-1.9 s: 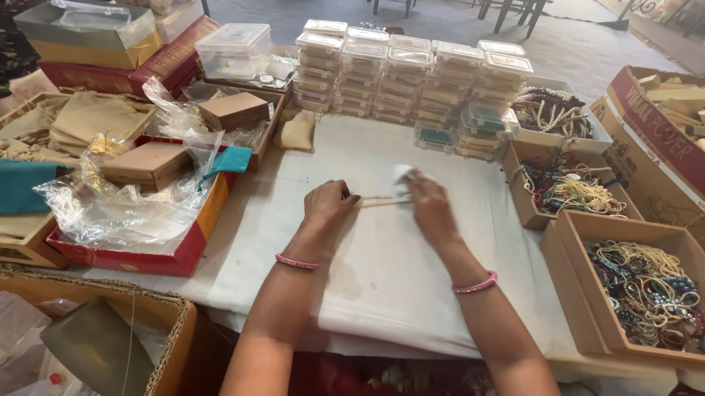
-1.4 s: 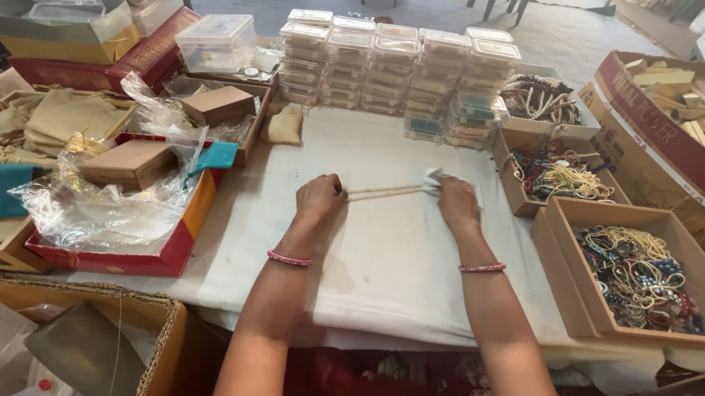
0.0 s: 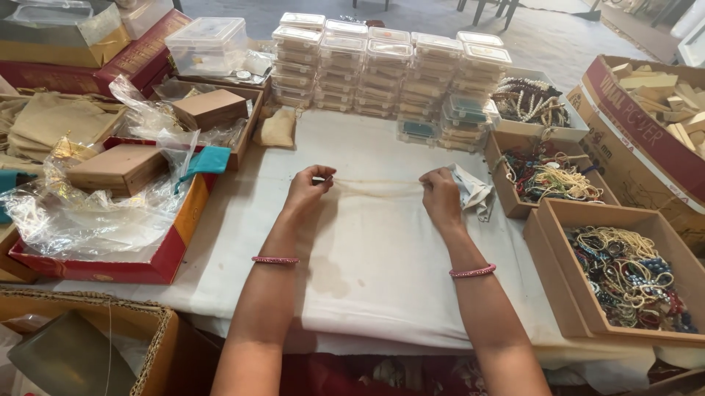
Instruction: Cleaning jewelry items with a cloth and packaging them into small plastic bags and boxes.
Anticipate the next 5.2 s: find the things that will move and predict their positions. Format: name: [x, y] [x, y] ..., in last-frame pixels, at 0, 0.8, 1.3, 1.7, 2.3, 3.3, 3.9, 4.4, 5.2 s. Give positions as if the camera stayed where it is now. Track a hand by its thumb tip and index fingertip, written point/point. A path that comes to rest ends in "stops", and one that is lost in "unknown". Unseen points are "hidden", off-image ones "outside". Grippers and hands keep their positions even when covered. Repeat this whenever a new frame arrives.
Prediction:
cream bead necklace: [378, 185] [363, 191] [412, 193] [378, 198] [380, 195] [419, 194] [374, 204] [365, 200] [354, 202]
white cleaning cloth: [475, 192] [399, 193] [358, 198] [406, 172] [426, 178] [368, 192] [383, 187] [402, 182] [379, 191]
left hand: [332, 181]/[335, 174] [333, 193]/[330, 189] [338, 200]/[335, 189] [342, 197]/[338, 194] [336, 195]/[336, 189] [358, 199]/[359, 198] [359, 201]/[358, 195] [335, 196]/[326, 196] [340, 199]/[336, 195]
right hand: [422, 184]/[420, 180] [410, 194]/[403, 194] [380, 206]/[361, 201] [419, 182]/[412, 174] [435, 186]/[430, 179] [380, 202]/[370, 196] [399, 193]/[382, 187] [415, 194]/[400, 181] [395, 200]/[384, 197]

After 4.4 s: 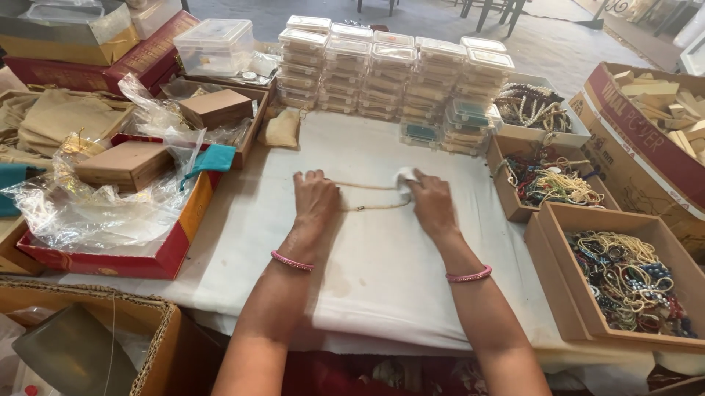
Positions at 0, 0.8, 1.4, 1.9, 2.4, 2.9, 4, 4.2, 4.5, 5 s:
cream bead necklace: [369, 198] [358, 200] [381, 198] [386, 197] [359, 203] [361, 201] [390, 198] [385, 200] [374, 199] [384, 195]
white cleaning cloth: [405, 181] [383, 189] [414, 184] [425, 185] [386, 190] [377, 194] [427, 183] [409, 180] [403, 189] [423, 183]
left hand: [339, 194]/[331, 194] [344, 197]/[341, 192] [353, 198]/[351, 199] [355, 200]/[354, 204] [350, 200]/[346, 190] [354, 203]/[354, 200] [351, 199]/[354, 201] [351, 198]/[354, 195] [348, 196]/[350, 196] [351, 187]/[341, 180]
right hand: [418, 193]/[404, 181] [399, 198]/[388, 195] [424, 195]/[420, 186] [444, 199]/[421, 187] [393, 201]/[382, 194] [390, 200]/[380, 195] [439, 195]/[427, 187] [426, 191]/[415, 183] [417, 197]/[402, 192] [433, 185]/[430, 182]

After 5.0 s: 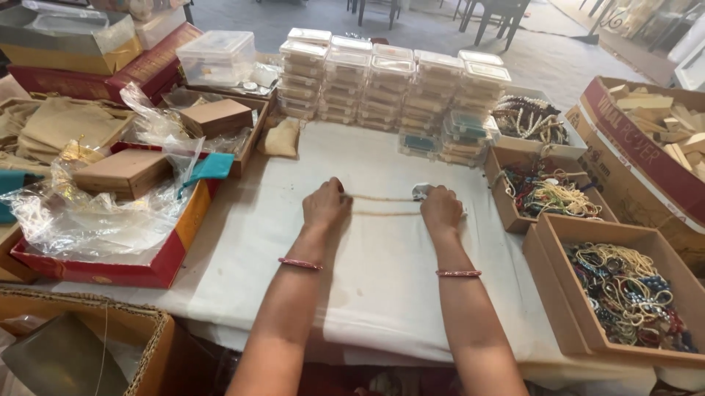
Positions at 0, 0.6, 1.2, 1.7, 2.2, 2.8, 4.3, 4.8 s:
cream bead necklace: [383, 206] [358, 205] [421, 202] [378, 202] [384, 201] [379, 206] [366, 194] [378, 200]
white cleaning cloth: [423, 192] [374, 195] [368, 195] [392, 182] [425, 189] [419, 189] [382, 193] [388, 188]
left hand: [350, 197]/[340, 190] [344, 200]/[343, 196] [356, 208]/[357, 205] [358, 211]/[355, 205] [351, 207]/[348, 201] [344, 203]/[342, 196] [360, 210]/[361, 207] [364, 207]/[364, 204]
right hand: [433, 195]/[429, 192] [392, 202]/[376, 197] [388, 203]/[374, 197] [407, 191]/[397, 189] [437, 201]/[432, 199] [425, 198]/[419, 194] [397, 200]/[387, 194] [407, 199]/[394, 192]

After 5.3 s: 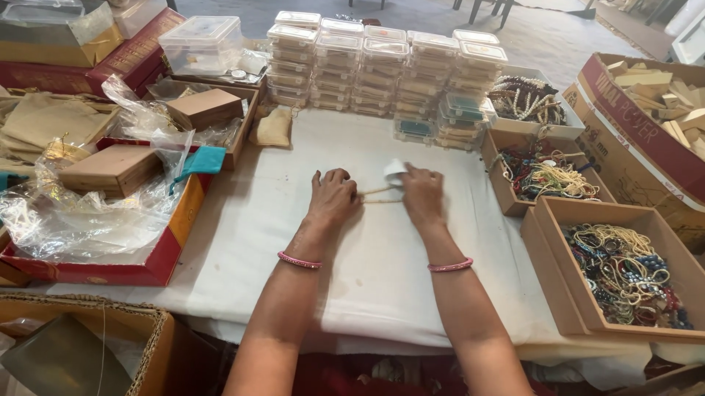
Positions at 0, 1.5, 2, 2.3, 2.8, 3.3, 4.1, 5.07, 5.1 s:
cream bead necklace: [380, 196] [413, 194] [368, 188] [412, 177] [370, 190] [381, 191] [386, 192] [373, 196] [367, 195]
white cleaning cloth: [394, 174] [358, 195] [405, 178] [377, 180] [398, 173] [419, 179] [429, 177] [384, 175] [376, 183]
left hand: [359, 200]/[354, 194] [334, 189]/[328, 181] [334, 189]/[328, 183] [339, 188]/[331, 181] [343, 193]/[343, 190] [346, 194]/[345, 190] stops
right hand: [410, 183]/[401, 177] [377, 200]/[361, 190] [419, 185]/[409, 177] [370, 196]/[358, 189] [404, 184]/[399, 174] [427, 187]/[423, 184] [434, 187]/[431, 179] [397, 183]/[383, 180] [390, 185]/[375, 182]

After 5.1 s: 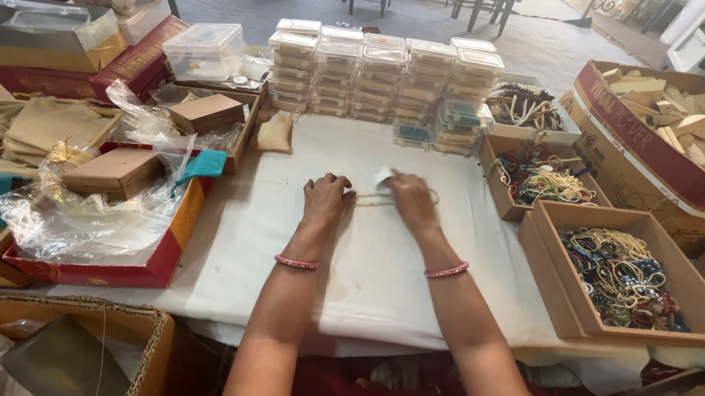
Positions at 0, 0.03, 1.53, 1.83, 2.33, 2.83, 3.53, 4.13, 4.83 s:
cream bead necklace: [374, 200] [368, 199] [370, 202] [366, 199] [426, 196] [428, 200] [427, 191] [384, 190] [368, 178]
white cleaning cloth: [384, 179] [376, 187] [370, 187] [392, 190] [376, 193] [384, 193] [377, 190] [464, 188] [464, 188]
left hand: [352, 196]/[349, 191] [352, 196]/[349, 191] [354, 202]/[347, 195] [346, 196]/[341, 191] [351, 196]/[348, 192] [352, 199]/[348, 195] [357, 194]/[353, 191] [372, 173]/[372, 173] [364, 159]/[372, 160]
right hand: [398, 187]/[384, 184] [391, 189]/[376, 187] [381, 193]/[369, 190] [407, 194]/[388, 194] [378, 201]/[366, 199] [394, 200]/[375, 198] [390, 199]/[377, 189] [390, 193]/[392, 165] [377, 200]/[373, 194]

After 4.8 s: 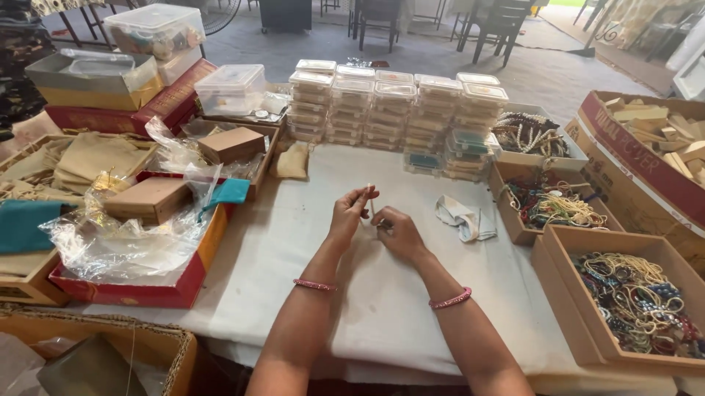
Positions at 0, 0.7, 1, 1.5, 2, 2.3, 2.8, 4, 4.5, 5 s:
cream bead necklace: [371, 208] [388, 232] [375, 205] [384, 221] [368, 200] [389, 212] [371, 201] [379, 216] [385, 213] [390, 210]
left hand: [368, 190]/[375, 190] [379, 209]/[384, 221] [367, 196]/[379, 192] [375, 193]/[387, 214] [369, 210]/[368, 191] [380, 215]/[387, 214] [373, 205]/[375, 192] [377, 222]/[378, 219] [386, 222]/[383, 219] [302, 196]/[296, 204]
right hand: [380, 230]/[376, 224] [394, 215]/[400, 212] [376, 223]/[377, 214] [394, 204]/[400, 205] [378, 221]/[377, 213] [398, 209]/[402, 202] [376, 217]/[377, 207] [388, 209]/[378, 211] [394, 209]/[386, 205] [397, 207]/[394, 203]

